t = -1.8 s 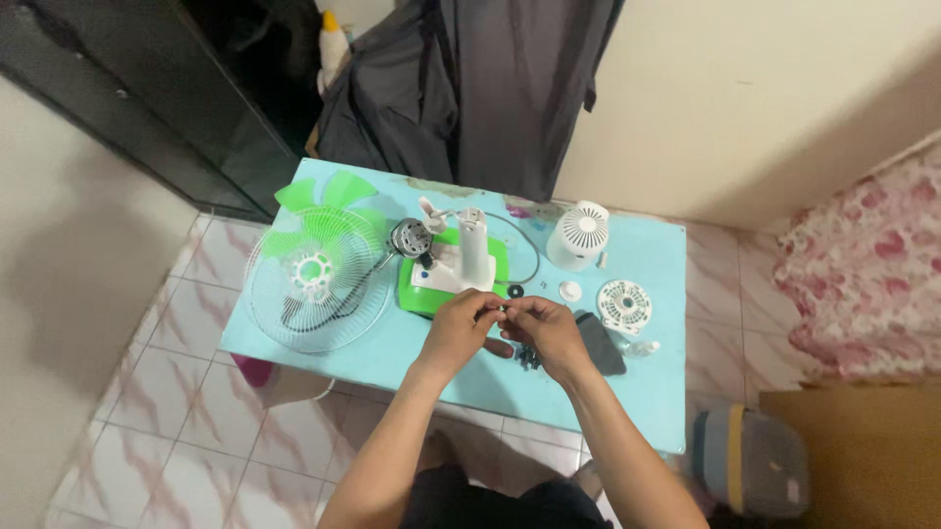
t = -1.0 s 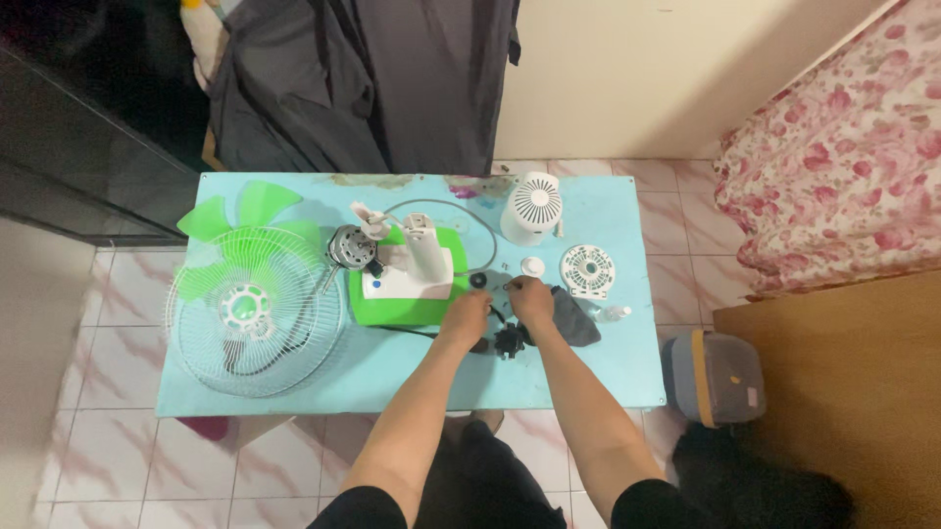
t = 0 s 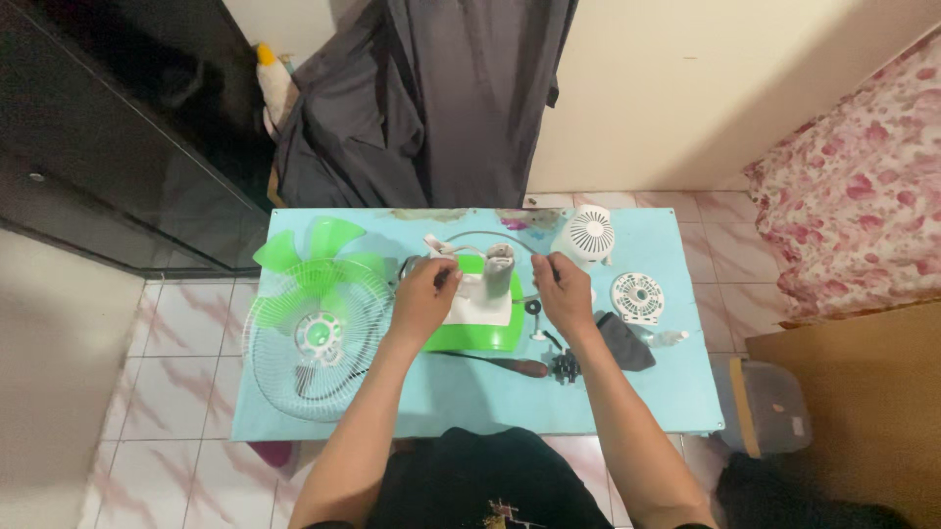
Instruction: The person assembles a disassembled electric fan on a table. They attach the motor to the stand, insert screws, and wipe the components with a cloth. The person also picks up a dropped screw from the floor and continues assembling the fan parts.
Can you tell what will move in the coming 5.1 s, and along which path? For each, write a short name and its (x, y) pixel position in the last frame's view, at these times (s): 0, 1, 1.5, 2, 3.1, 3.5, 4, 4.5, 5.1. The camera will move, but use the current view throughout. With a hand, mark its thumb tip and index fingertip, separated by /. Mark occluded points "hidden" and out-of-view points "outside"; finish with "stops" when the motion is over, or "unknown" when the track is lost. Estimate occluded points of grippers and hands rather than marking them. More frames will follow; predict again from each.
metal fan motor: (410, 269) (415, 277) (418, 281) (416, 286) (412, 251) (389, 282) (402, 308) (399, 319) (392, 311)
white plastic motor bracket: (440, 247) (451, 268) (437, 263) (435, 266) (449, 230) (416, 275) (430, 292) stops
left hand: (459, 273)/(453, 266) (440, 280)/(435, 268) (400, 298)/(385, 275) (387, 324)/(380, 319) (362, 246)/(361, 244) (351, 274)/(348, 269) (361, 339)/(354, 334) (353, 340)/(347, 337) (349, 330)/(347, 320)
right hand: (534, 257)/(536, 272) (497, 263)/(498, 239) (493, 269)/(504, 240) (424, 312)/(434, 291) (437, 248)/(441, 252) (415, 292)/(416, 294) (427, 314)/(431, 316) (428, 340)/(432, 337) (422, 351)/(428, 346)

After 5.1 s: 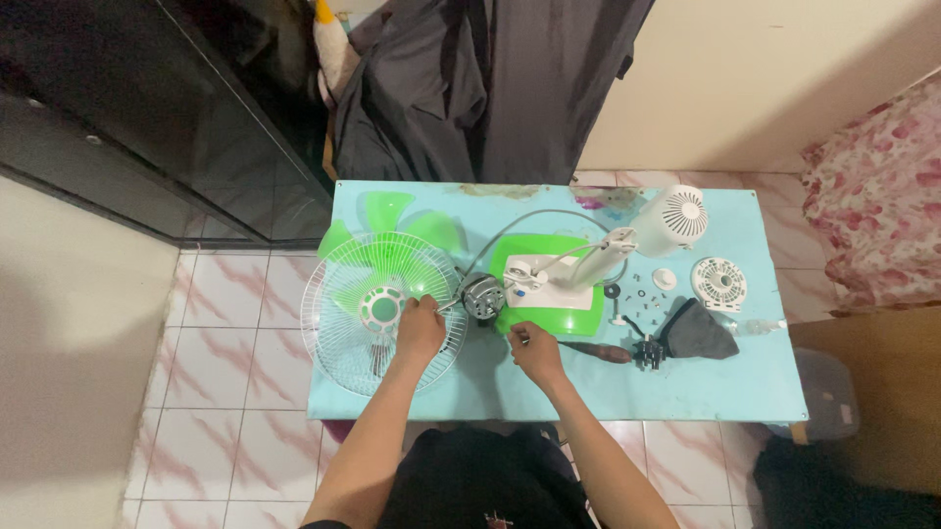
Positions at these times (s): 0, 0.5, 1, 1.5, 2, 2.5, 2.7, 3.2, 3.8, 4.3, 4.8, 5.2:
dark gray cloth: (695, 334) (695, 334) (695, 334) (700, 323) (714, 313) (622, 249) (615, 253) (611, 293) (627, 338) (658, 365) (650, 365) (642, 376)
left hand: (437, 314)/(434, 304) (498, 335)/(487, 334) (589, 358)/(586, 344) (630, 364)/(622, 356) (609, 256)/(599, 235) (585, 252)/(595, 243) (593, 250)/(592, 245) (595, 258)/(590, 233) (619, 333)/(612, 325) (649, 361)/(640, 347) (665, 334)/(638, 328) (654, 359)/(642, 343)
right hand: (511, 335)/(514, 330) (544, 331)/(546, 326) (651, 336)/(652, 331) (679, 324)/(693, 326) (730, 312)/(735, 318) (622, 254)/(657, 219) (615, 259)/(636, 231) (623, 287)/(621, 281) (653, 317)/(650, 309) (687, 349)/(695, 345) (725, 315)/(769, 305) (737, 332)/(755, 322)

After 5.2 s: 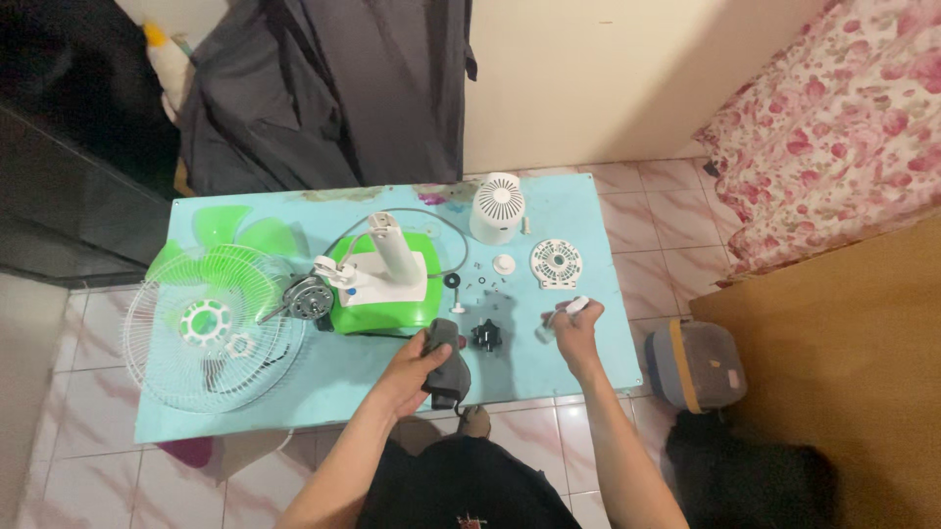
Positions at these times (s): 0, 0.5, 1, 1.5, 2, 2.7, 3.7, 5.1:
dark gray cloth: (447, 364) (399, 371) (373, 373) (406, 348) (428, 338) (415, 346) (451, 376) (418, 355)
small clear spray bottle: (563, 316) (431, 375) (412, 388) (441, 383) (479, 369) (462, 384) (566, 320) (557, 332)
left hand: (446, 345)/(449, 332) (390, 333)/(407, 334) (357, 343)/(376, 340) (384, 319)/(398, 320) (390, 306)/(414, 306) (381, 317)/(404, 311) (442, 322)/(453, 342) (397, 325)/(398, 318)
right hand: (557, 313)/(574, 302) (421, 391)/(419, 346) (397, 400)/(396, 372) (428, 394)/(425, 366) (466, 381)/(468, 352) (449, 395)/(447, 368) (551, 323)/(565, 310) (427, 380)/(425, 374)

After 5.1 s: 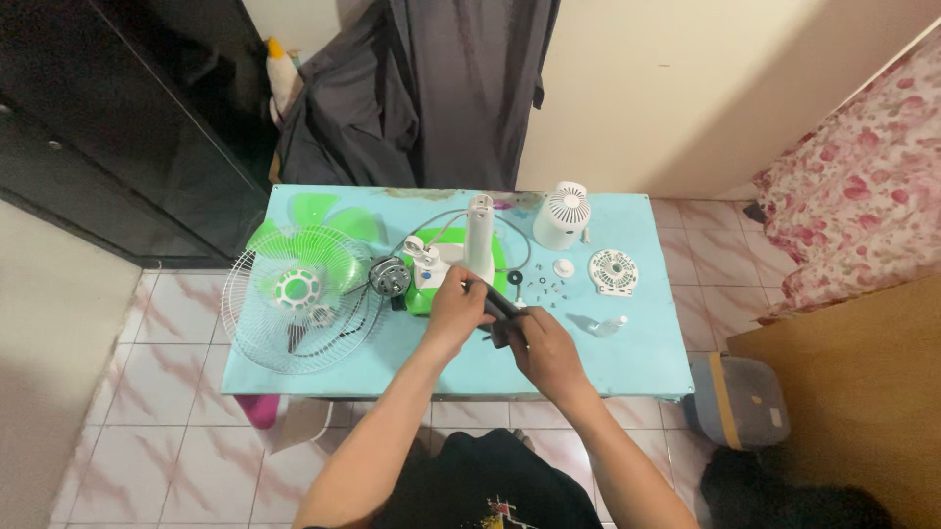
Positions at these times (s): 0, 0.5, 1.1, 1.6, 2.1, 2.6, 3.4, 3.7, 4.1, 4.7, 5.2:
dark gray cloth: (501, 312) (511, 329) (514, 319) (516, 310) (528, 313) (531, 293) (470, 321) (455, 331) (474, 309) (490, 237) (482, 243)
left hand: (483, 285)/(482, 281) (490, 303)/(488, 303) (503, 301)/(488, 300) (478, 280)/(487, 289) (505, 298)/(500, 291) (522, 334)/(528, 312) (450, 282)/(456, 281) (441, 284)/(454, 295) (457, 263)/(450, 264) (476, 210)/(476, 190) (472, 208)/(476, 190)
right hand: (509, 333)/(511, 324) (542, 298)/(549, 286) (530, 302)/(540, 306) (556, 297)/(554, 291) (561, 292)/(561, 288) (534, 305)/(538, 291) (480, 312)/(486, 309) (479, 308)/(480, 298) (479, 296)/(474, 289) (487, 253)/(497, 235) (485, 253)/(492, 236)

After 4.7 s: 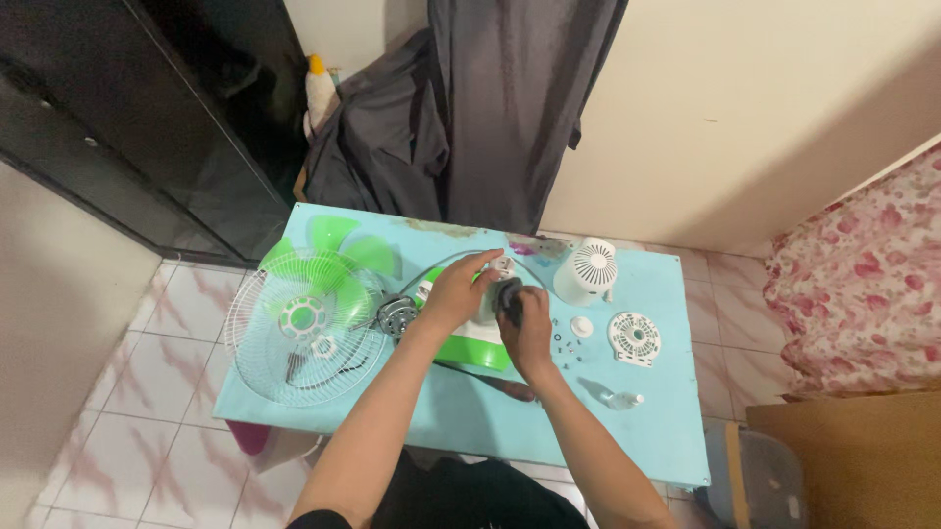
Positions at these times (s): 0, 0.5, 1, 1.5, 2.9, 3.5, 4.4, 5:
dark gray cloth: (509, 300) (499, 302) (503, 299) (519, 296) (464, 326) (489, 364) (457, 364) (443, 355)
left hand: (497, 276)/(499, 253) (493, 275)/(500, 254) (492, 274)/(500, 253) (500, 274)/(499, 252) (441, 324)/(437, 318) (415, 384)/(428, 351) (410, 390)/(425, 362) (412, 382)/(425, 354)
right hand: (504, 316)/(516, 299) (502, 313)/(511, 297) (505, 308)/(515, 293) (521, 299)/(531, 280) (475, 348)/(469, 323) (481, 379)/(464, 355) (438, 366)/(431, 342) (446, 369)/(445, 346)

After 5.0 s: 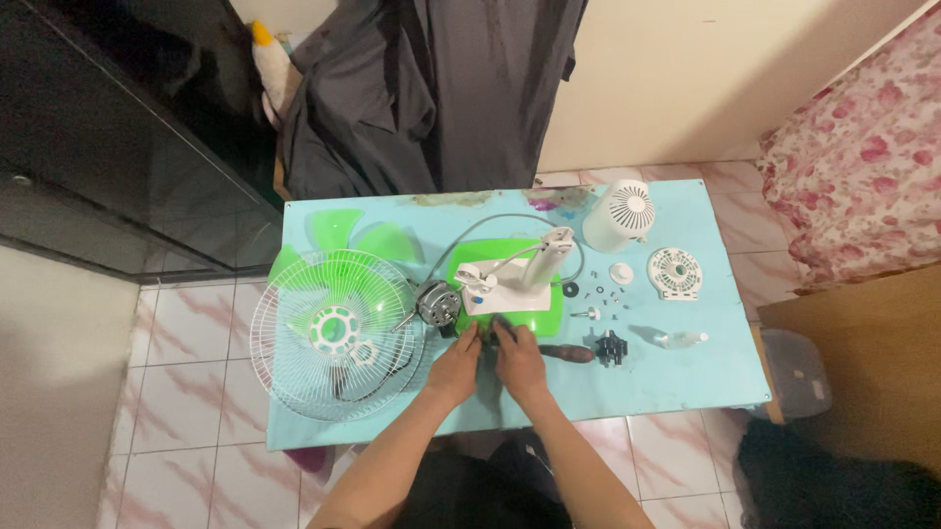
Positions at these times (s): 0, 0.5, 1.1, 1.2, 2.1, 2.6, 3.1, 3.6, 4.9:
dark gray cloth: (498, 332) (500, 329) (497, 332) (521, 323) (508, 331) (501, 313) (481, 278) (479, 294) (494, 290)
left hand: (470, 365)/(477, 333) (468, 372)/(478, 338) (468, 368)/(480, 338) (466, 370)/(480, 334) (471, 369)/(479, 338) (454, 271)/(451, 244) (463, 264)/(465, 255) (466, 266)/(465, 260) (468, 271)/(467, 262)
right hand: (505, 345)/(499, 322) (508, 348)/(498, 324) (498, 347)/(493, 323) (522, 337)/(519, 311) (510, 351)/(503, 328) (503, 315)/(504, 287) (491, 302)/(485, 274) (486, 297)/(479, 274) (506, 293)/(505, 272)

